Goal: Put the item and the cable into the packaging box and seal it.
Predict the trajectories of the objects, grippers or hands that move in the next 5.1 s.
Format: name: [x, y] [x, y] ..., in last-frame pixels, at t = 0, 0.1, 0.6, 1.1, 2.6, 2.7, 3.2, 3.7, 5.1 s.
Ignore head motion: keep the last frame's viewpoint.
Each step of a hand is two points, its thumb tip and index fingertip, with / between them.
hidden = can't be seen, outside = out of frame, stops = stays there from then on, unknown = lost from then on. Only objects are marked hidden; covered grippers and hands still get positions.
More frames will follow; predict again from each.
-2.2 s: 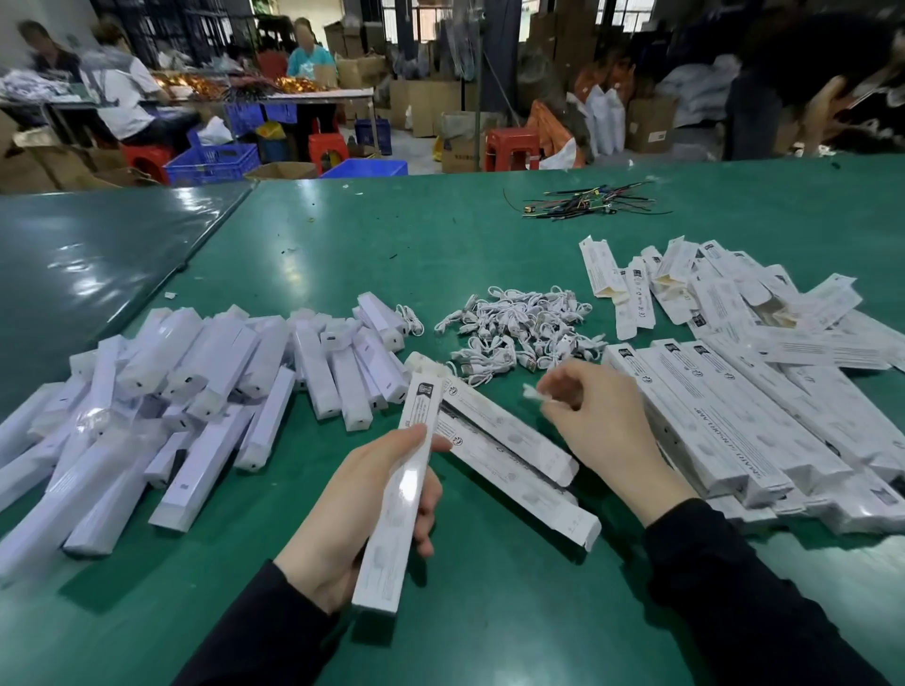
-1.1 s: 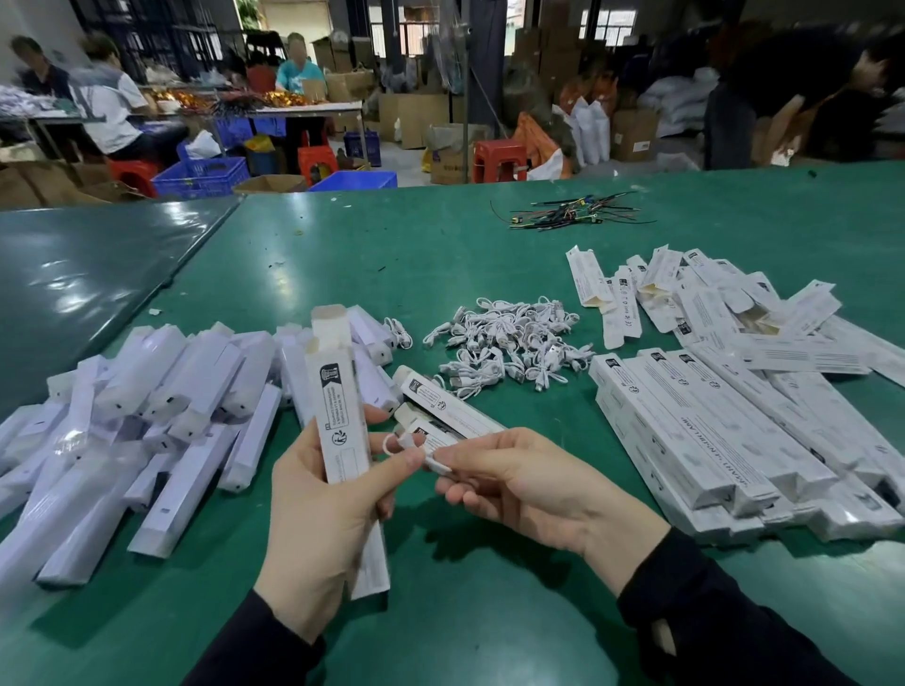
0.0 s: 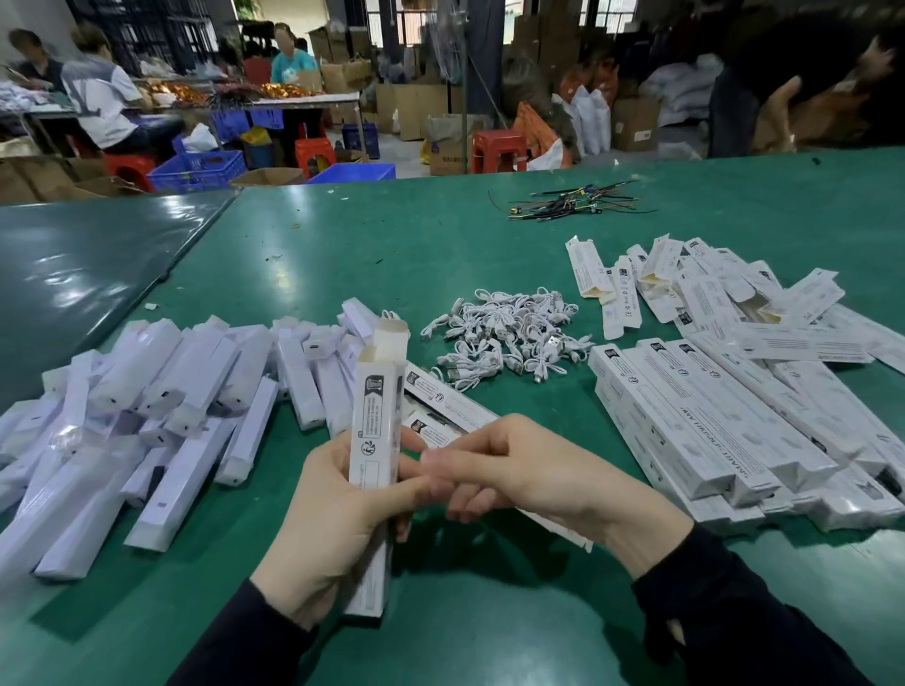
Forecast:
long white printed packaging box: [373, 474] [374, 475] [378, 512] [402, 553] [395, 563] [393, 563] [394, 545] [389, 567] [400, 571]
coiled white cable: [452, 426] [456, 418] [475, 379] [474, 391] hidden hidden hidden hidden hidden
left hand: [468, 510]/[426, 456] [459, 500]/[420, 448] [415, 428]/[444, 454] [473, 492]/[481, 510] [480, 495]/[466, 506] [481, 497]/[468, 510] [441, 451]/[439, 409] [456, 464]/[442, 446] [449, 459]/[452, 458]
right hand: [404, 460]/[410, 491] [411, 481]/[410, 484] [488, 376]/[469, 367] [476, 379]/[470, 369] [459, 437]/[456, 428] [457, 431]/[458, 428] [461, 426]/[456, 410] [443, 440]/[438, 437] [434, 437]/[431, 450]

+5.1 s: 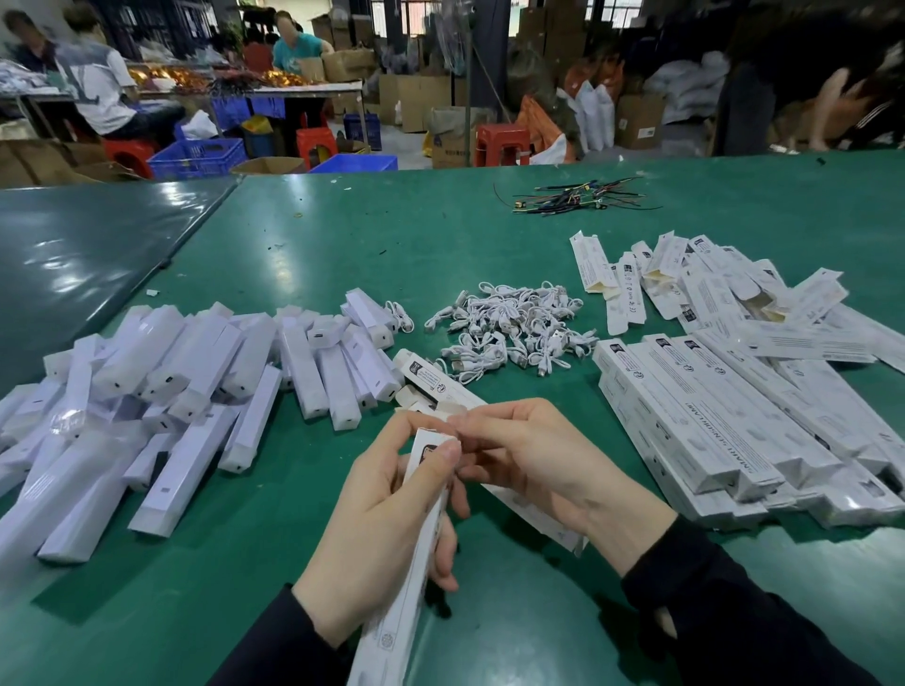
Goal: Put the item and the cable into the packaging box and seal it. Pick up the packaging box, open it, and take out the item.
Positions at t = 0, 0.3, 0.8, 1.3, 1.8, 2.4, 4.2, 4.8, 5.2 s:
long white printed packaging box: [406, 559] [425, 562] [429, 553] [420, 539] [406, 544] [385, 544] [829, 428] [833, 415] [833, 415]
long white printed packaging box: [445, 390] [445, 390] [445, 390] [445, 390] [445, 390] [445, 390] [445, 390] [477, 414] [433, 362]
left hand: [456, 447]/[459, 448] [471, 472]/[451, 460] [457, 442]/[455, 443] [454, 441]/[462, 407] [451, 444]/[445, 435] [442, 434]/[439, 438] [384, 418]/[384, 400] [392, 427]/[402, 417] [401, 410]/[406, 391]
right hand: [440, 427]/[437, 439] [434, 432]/[430, 447] [448, 412]/[445, 426] [457, 392]/[439, 408] [448, 396]/[431, 415] [436, 401]/[426, 432] [795, 381]/[786, 370] [487, 423]/[496, 386] [473, 407]/[461, 377]

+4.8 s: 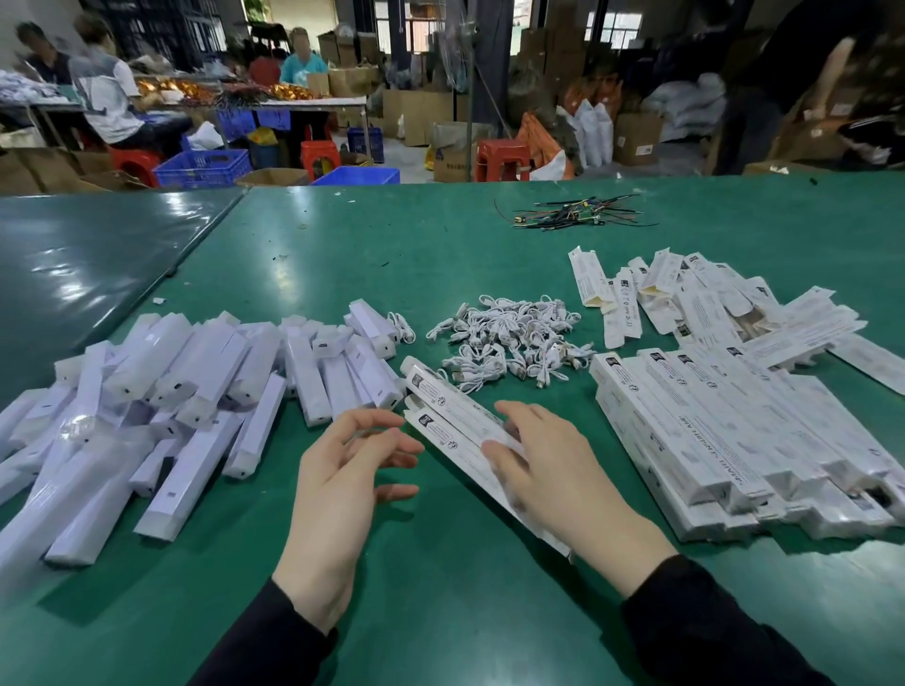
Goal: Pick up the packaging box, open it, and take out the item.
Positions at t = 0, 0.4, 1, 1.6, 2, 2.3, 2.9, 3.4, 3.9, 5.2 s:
long white printed packaging box: [478, 423] [441, 373] [415, 469] [461, 541] [460, 556] [461, 555] [471, 559] [475, 563] [465, 568] [408, 566]
left hand: [394, 435]/[404, 426] [404, 418]/[408, 400] [404, 417]/[353, 339] [478, 491]/[454, 391] [470, 493]/[455, 423] [474, 490]/[459, 424] [494, 521]/[486, 444] [492, 511]/[486, 454] [485, 497]/[452, 443] [463, 473]/[461, 441]
right hand: [486, 433]/[495, 396] [473, 416]/[462, 387] [429, 463]/[430, 435] [459, 430]/[445, 396] [452, 440]/[446, 426] [450, 441]/[449, 424] [465, 422]/[453, 442] [469, 427]/[454, 423] [464, 431]/[445, 435] [475, 427]/[453, 427]

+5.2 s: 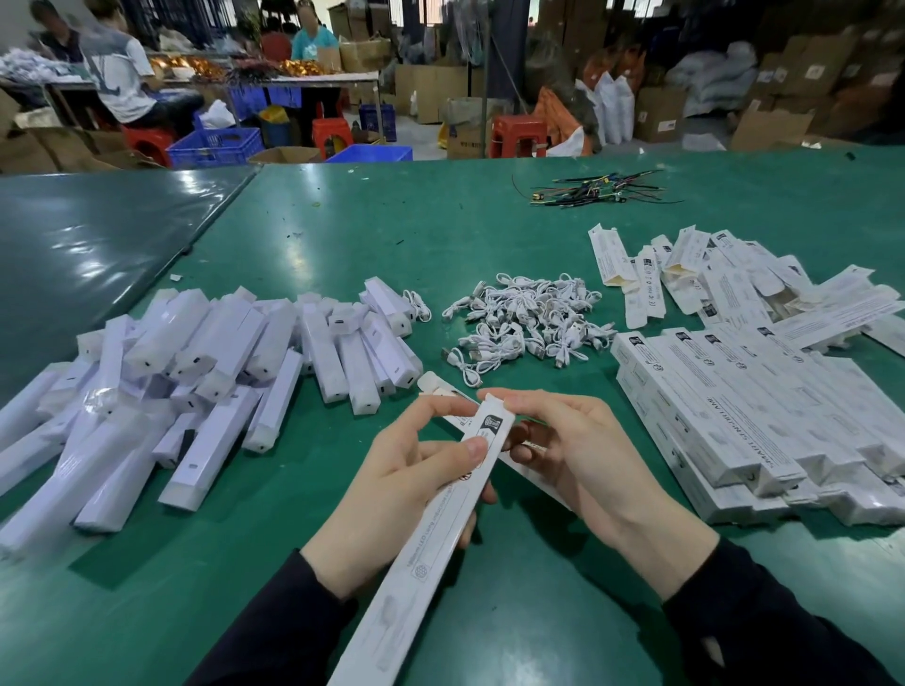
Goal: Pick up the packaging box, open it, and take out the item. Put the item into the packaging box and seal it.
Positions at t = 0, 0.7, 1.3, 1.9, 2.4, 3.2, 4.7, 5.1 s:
long white printed packaging box: [430, 540] [427, 537] [477, 540] [507, 409] [374, 349] [419, 408] [380, 440] [394, 443]
short white light bar: [390, 349] [390, 349] [390, 349] [390, 349] [397, 359] [551, 338] [537, 397] [544, 421]
left hand: [484, 450]/[480, 418] [480, 443]/[477, 421] [503, 440]/[497, 409] [476, 478]/[462, 427] [365, 401]/[364, 376] [439, 420]/[398, 450] [440, 437]/[384, 447] [435, 452]/[396, 454]
right hand: [495, 405]/[473, 404] [502, 397]/[480, 410] [481, 412]/[468, 384] [541, 372]/[540, 348] [402, 365]/[428, 354] [575, 316]/[585, 323] [517, 398]/[504, 385] [529, 398]/[557, 454]

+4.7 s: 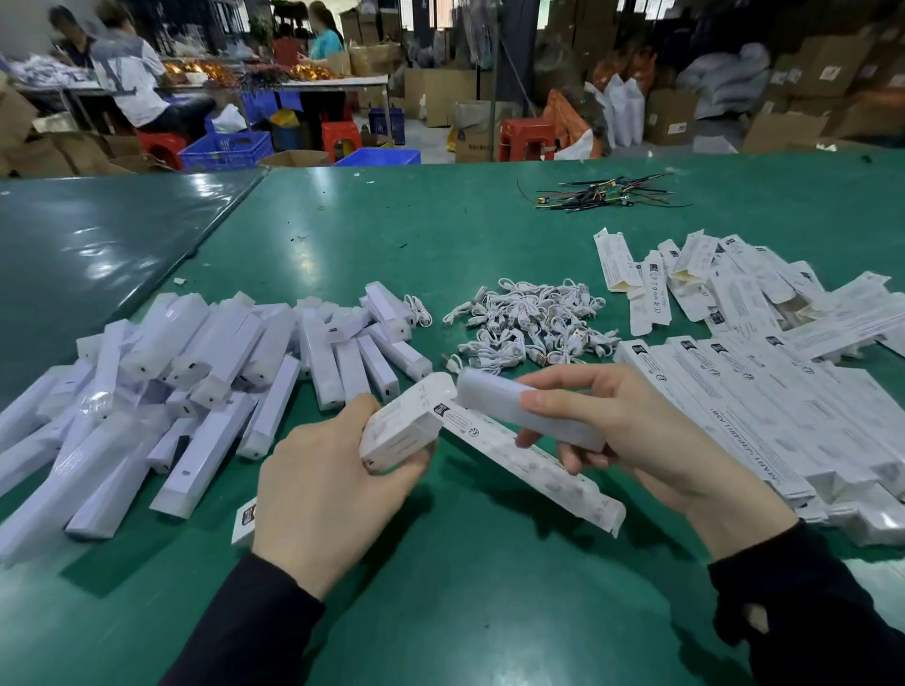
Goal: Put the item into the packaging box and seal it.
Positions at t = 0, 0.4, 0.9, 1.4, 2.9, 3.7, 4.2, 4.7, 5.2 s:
long white printed packaging box: [371, 450] [384, 454] [377, 449] [373, 432] [382, 462] [401, 493] [395, 488] [394, 488] [396, 476]
short white light bar: [530, 410] [536, 437] [523, 403] [501, 378] [501, 408] hidden hidden hidden hidden
coiled white cable: hidden [463, 374] [463, 374] [463, 374] [463, 374] [463, 374] [456, 371] [499, 396] [456, 410]
left hand: [433, 448]/[375, 457] [427, 463]/[385, 466] [431, 426]/[373, 469] [394, 396]/[371, 454] [448, 433]/[393, 463] [474, 491]/[439, 477] [464, 487]/[439, 468] [461, 489]/[444, 456] [411, 496]/[442, 451]
right hand: [511, 410]/[499, 395] [523, 410]/[551, 470] [522, 380]/[494, 398] [501, 376]/[471, 377] [497, 394]/[497, 392] [470, 390]/[447, 408] [468, 385]/[439, 400] [529, 350]/[538, 416] [475, 415]/[480, 415]

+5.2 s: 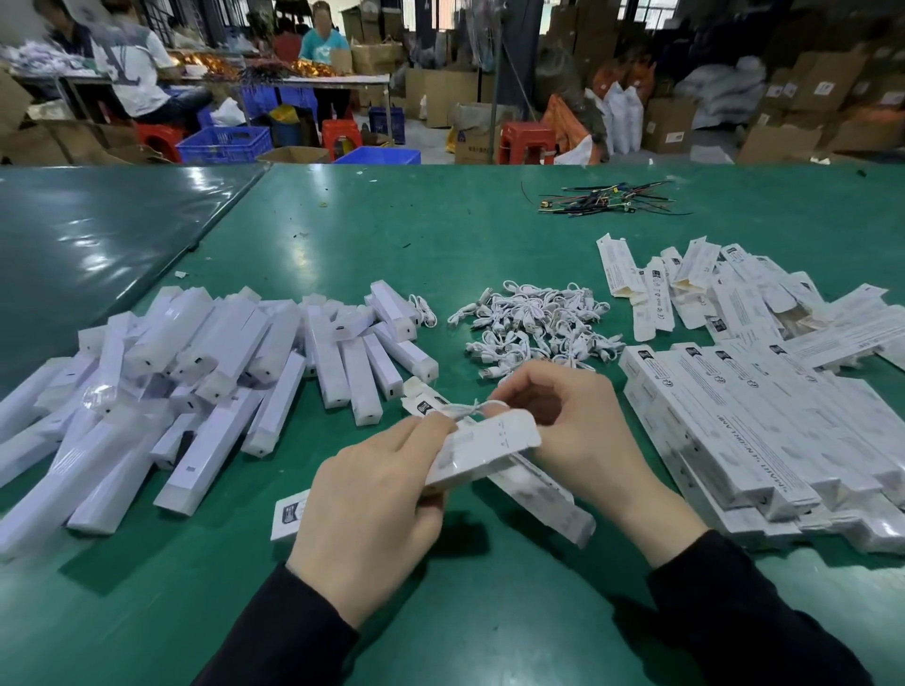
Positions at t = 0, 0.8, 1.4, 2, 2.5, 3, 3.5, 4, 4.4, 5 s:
long white printed packaging box: [407, 475] [437, 490] [445, 486] [402, 436] [406, 461] [400, 458] [397, 457] [399, 459] [415, 440] [436, 516]
coiled white cable: [470, 410] hidden hidden [491, 400] [484, 428] hidden hidden hidden hidden hidden
left hand: [422, 495]/[453, 451] [443, 480]/[484, 469] [454, 474]/[484, 465] [432, 441]/[415, 443] [430, 472]/[422, 472] [426, 474]/[424, 471] [412, 461]/[410, 458] [406, 473]/[411, 469] [456, 460]/[451, 418] [512, 483]/[498, 411]
right hand: [486, 416]/[491, 416] [474, 487]/[433, 465] [483, 450]/[469, 480] [511, 405]/[485, 408] [481, 427]/[487, 406] [476, 431]/[472, 412] [470, 433]/[465, 411] [475, 448]/[446, 432] [463, 430]/[463, 432] [471, 433]/[465, 428]

